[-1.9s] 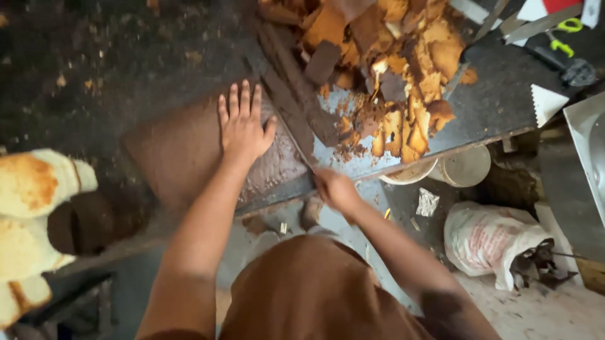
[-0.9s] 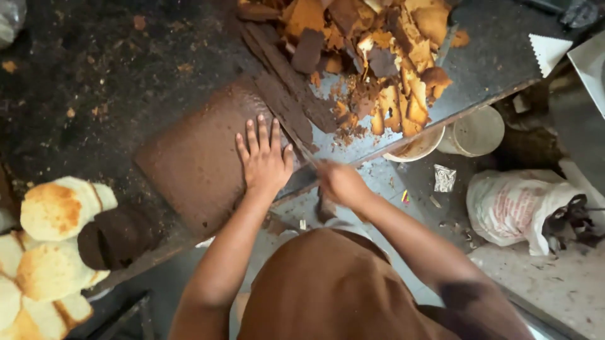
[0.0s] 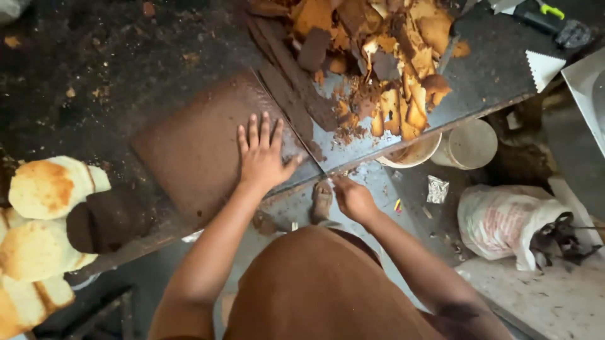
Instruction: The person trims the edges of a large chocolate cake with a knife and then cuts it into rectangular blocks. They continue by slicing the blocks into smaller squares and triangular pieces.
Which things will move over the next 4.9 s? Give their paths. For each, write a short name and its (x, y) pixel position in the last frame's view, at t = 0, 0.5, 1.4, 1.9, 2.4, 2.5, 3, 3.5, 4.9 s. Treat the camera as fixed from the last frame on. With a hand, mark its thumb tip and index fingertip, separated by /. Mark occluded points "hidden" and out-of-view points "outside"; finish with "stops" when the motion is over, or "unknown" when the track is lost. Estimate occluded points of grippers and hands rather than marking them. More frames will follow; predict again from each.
large chocolate cake slab: (214, 148) (213, 148) (223, 155) stops
long serrated knife: (295, 130) (314, 98) (306, 116) (300, 116) (295, 127) (309, 159) (308, 162) (306, 159) (281, 177)
left hand: (299, 157)/(278, 120) (269, 148)/(245, 107) (291, 139)/(283, 111) (288, 139)/(282, 111) (290, 141)/(282, 114) (290, 141)/(281, 113) (280, 156)/(256, 129) (270, 160)/(254, 131) (267, 163)/(253, 135)
right hand: (337, 186)/(333, 172) (333, 163)/(336, 170) (325, 159)/(330, 172) (322, 161)/(329, 175) (319, 173)/(324, 184) (330, 196)/(336, 203) (340, 202)/(348, 214) (331, 195)/(342, 203) (310, 203)/(319, 204)

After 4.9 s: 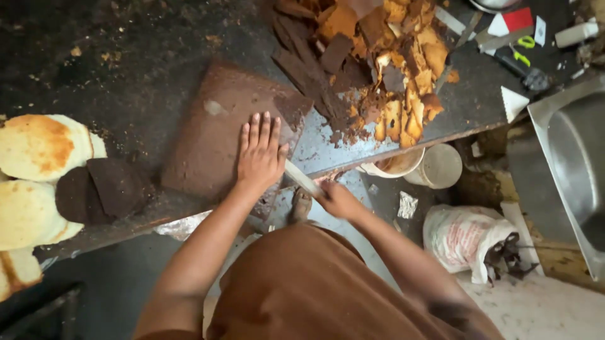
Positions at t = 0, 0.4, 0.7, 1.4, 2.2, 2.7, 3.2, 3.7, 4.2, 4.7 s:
large chocolate cake slab: (234, 136) (234, 136) (234, 136) (234, 136) (234, 136) (234, 136) (234, 136) (234, 149) (242, 142) (241, 142)
long serrated knife: (288, 170) (291, 187) (267, 182) (227, 178) (245, 187) (257, 214) (285, 194) (328, 82) (303, 54) (287, 88)
broad thin chocolate cake slice: hidden hidden hidden hidden hidden hidden (245, 187) outside stops
left hand: (286, 150)/(276, 122) (285, 155)/(275, 127) (274, 164)/(267, 136) (268, 169)/(259, 142) (262, 178)/(244, 154) (249, 202)/(220, 194) (213, 245)/(219, 225) (188, 185)/(165, 182) (230, 186)/(187, 184) (290, 131)/(273, 104)
right hand: (314, 198)/(322, 199) (313, 211)/(323, 215) (301, 211)/(309, 212) (274, 208)/(284, 207) (290, 210)/(296, 206) (300, 219)/(304, 217) (318, 200)/(316, 203) (344, 113)/(348, 125) (314, 110)/(315, 116) (308, 126)/(307, 108)

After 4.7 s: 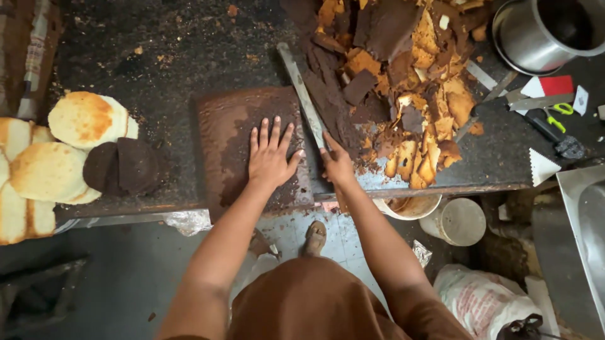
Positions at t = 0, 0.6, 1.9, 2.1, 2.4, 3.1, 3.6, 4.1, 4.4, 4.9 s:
large chocolate cake slab: (253, 151) (255, 151) (260, 145) (254, 136) (254, 134) (254, 134) (254, 134) (254, 134) (253, 132) (272, 132)
long serrated knife: (309, 111) (311, 130) (319, 169) (315, 151) (318, 165) (311, 182) (303, 191) (317, 155) (319, 158) (340, 201)
left hand: (300, 152)/(291, 123) (300, 152)/(294, 125) (304, 199)/(296, 164) (304, 185)/(293, 149) (301, 179)/(294, 150) (300, 176)/(299, 151) (299, 174)/(297, 148) (252, 160)/(255, 152) (249, 165)/(214, 156) (317, 182)/(317, 156)
right hand: (321, 151)/(324, 133) (329, 167)/(331, 151) (346, 211)/(346, 194) (345, 193)/(344, 175) (346, 208)/(345, 188) (338, 221)/(337, 203) (335, 227)/(333, 208) (339, 201)/(343, 183) (342, 202)/(345, 206) (354, 239)/(359, 246)

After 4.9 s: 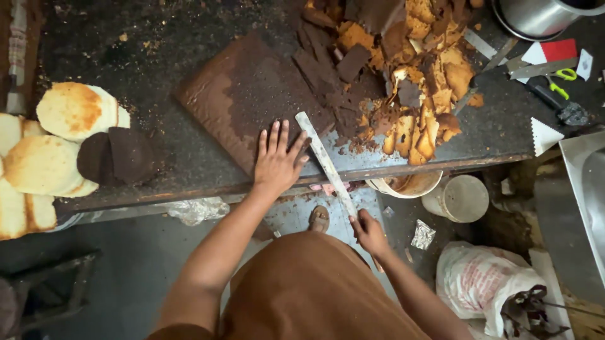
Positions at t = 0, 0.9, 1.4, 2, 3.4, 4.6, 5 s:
large chocolate cake slab: (253, 108) (245, 104) (245, 104) (245, 104) (245, 104) (243, 100) (221, 125)
long serrated knife: (333, 176) (269, 154) (249, 158) (249, 169) (233, 143) (300, 105) (271, 70)
left hand: (306, 157)/(304, 130) (231, 163)/(221, 153) (230, 168)/(220, 158) (226, 167)/(214, 157) (205, 135)/(199, 127) (196, 76)/(174, 67) (211, 175)/(175, 172)
right hand: (349, 213)/(355, 220) (303, 191)/(310, 188) (289, 199)/(298, 197) (285, 206)/(294, 202) (264, 181)/(273, 179) (303, 159)/(311, 159) (287, 106)/(291, 98)

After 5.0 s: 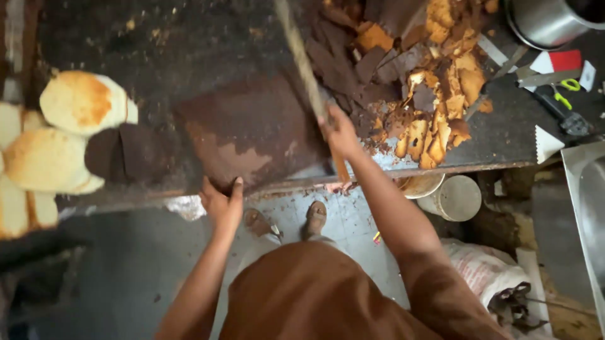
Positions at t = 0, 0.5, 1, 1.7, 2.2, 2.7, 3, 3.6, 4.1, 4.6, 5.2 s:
large chocolate cake slab: (253, 130) (259, 124) (259, 117) stops
long serrated knife: (310, 80) (330, 102) (317, 107) (315, 157) (287, 150) (264, 145) (265, 161) (241, 159) (240, 171) (222, 169) (288, 129)
ragged chocolate crust slice: hidden hidden hidden hidden hidden hidden hidden hidden hidden (239, 153) (319, 104)
left hand: (241, 181)/(203, 174) (277, 175)/(235, 146) (305, 132)/(295, 103) (303, 134)/(294, 107) (300, 134)/(290, 106) (259, 151)/(243, 124) (259, 152)/(241, 125) (253, 152)/(238, 126) (195, 153)/(185, 140) (184, 152)/(173, 141) (267, 172)/(236, 138)
right hand: (322, 117)/(326, 110) (345, 146)/(348, 155) (334, 151)/(340, 159) (336, 196)/(341, 201) (312, 185)/(320, 185) (295, 184)/(304, 187) (294, 197)/(305, 201) (273, 194)/(278, 189) (274, 214)/(282, 213) (255, 210)/(264, 211) (318, 169)/(326, 169)

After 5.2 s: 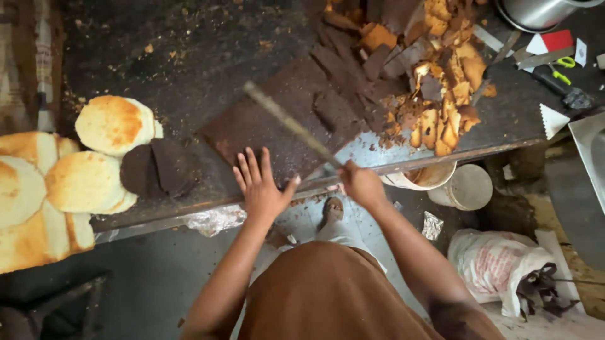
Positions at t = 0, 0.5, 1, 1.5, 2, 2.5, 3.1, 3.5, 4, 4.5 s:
large chocolate cake slab: (282, 125) (282, 125) (282, 125) (282, 125) (279, 139) (277, 123) (281, 124) (281, 124) (283, 115) (284, 112)
long serrated knife: (307, 137) (335, 102) (351, 125) (354, 113) (327, 102) (337, 76) (349, 145) (346, 156) (342, 113) (353, 122)
ragged chocolate crust slice: (335, 110) (369, 98) (387, 78) (387, 78) (387, 78) (357, 52) stops
left hand: (296, 180)/(262, 151) (304, 182)/(272, 138) (330, 128)/(308, 101) (328, 124)/(307, 96) (254, 134)/(221, 129) (313, 165)/(279, 143) (349, 153)/(334, 124) (352, 152)/(336, 125) (353, 153)/(337, 117) (352, 146)/(345, 119)
right hand: (341, 171)/(348, 171) (365, 159)/(363, 135) (384, 177)/(376, 153) (383, 155)/(378, 137) (345, 156)/(342, 143) (359, 116)/(363, 125) (377, 177)/(382, 184) (379, 187)/(386, 191) (368, 149)/(375, 155) (376, 161)/(380, 171)

